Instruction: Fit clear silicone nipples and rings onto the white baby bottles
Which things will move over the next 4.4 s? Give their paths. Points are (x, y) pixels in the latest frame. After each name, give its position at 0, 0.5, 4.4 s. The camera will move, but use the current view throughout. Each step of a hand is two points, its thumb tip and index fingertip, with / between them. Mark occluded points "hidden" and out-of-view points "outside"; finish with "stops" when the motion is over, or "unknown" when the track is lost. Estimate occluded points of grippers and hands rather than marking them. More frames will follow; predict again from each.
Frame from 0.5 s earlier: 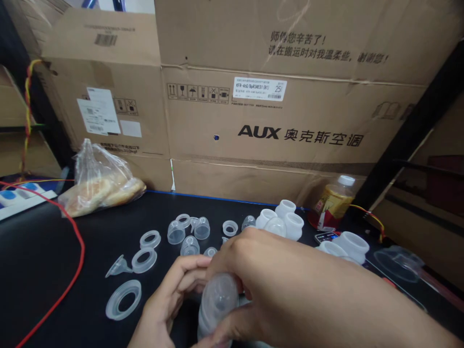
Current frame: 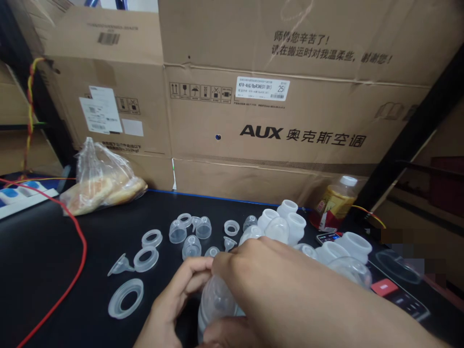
white baby bottle: hidden (202, 330) (231, 209)
clear screw ring: (215, 309) (210, 305) (233, 197)
clear dome cap: (221, 288) (219, 282) (235, 187)

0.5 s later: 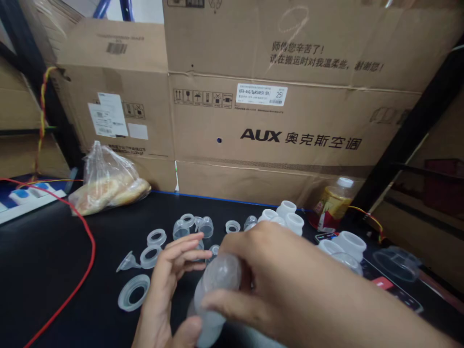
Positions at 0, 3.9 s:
white baby bottle: (207, 321) (233, 209)
clear screw ring: (214, 298) (235, 198)
clear dome cap: (222, 276) (236, 189)
left hand: (196, 308)/(194, 247) (150, 246)/(145, 258)
right hand: (205, 306)/(232, 295) outside

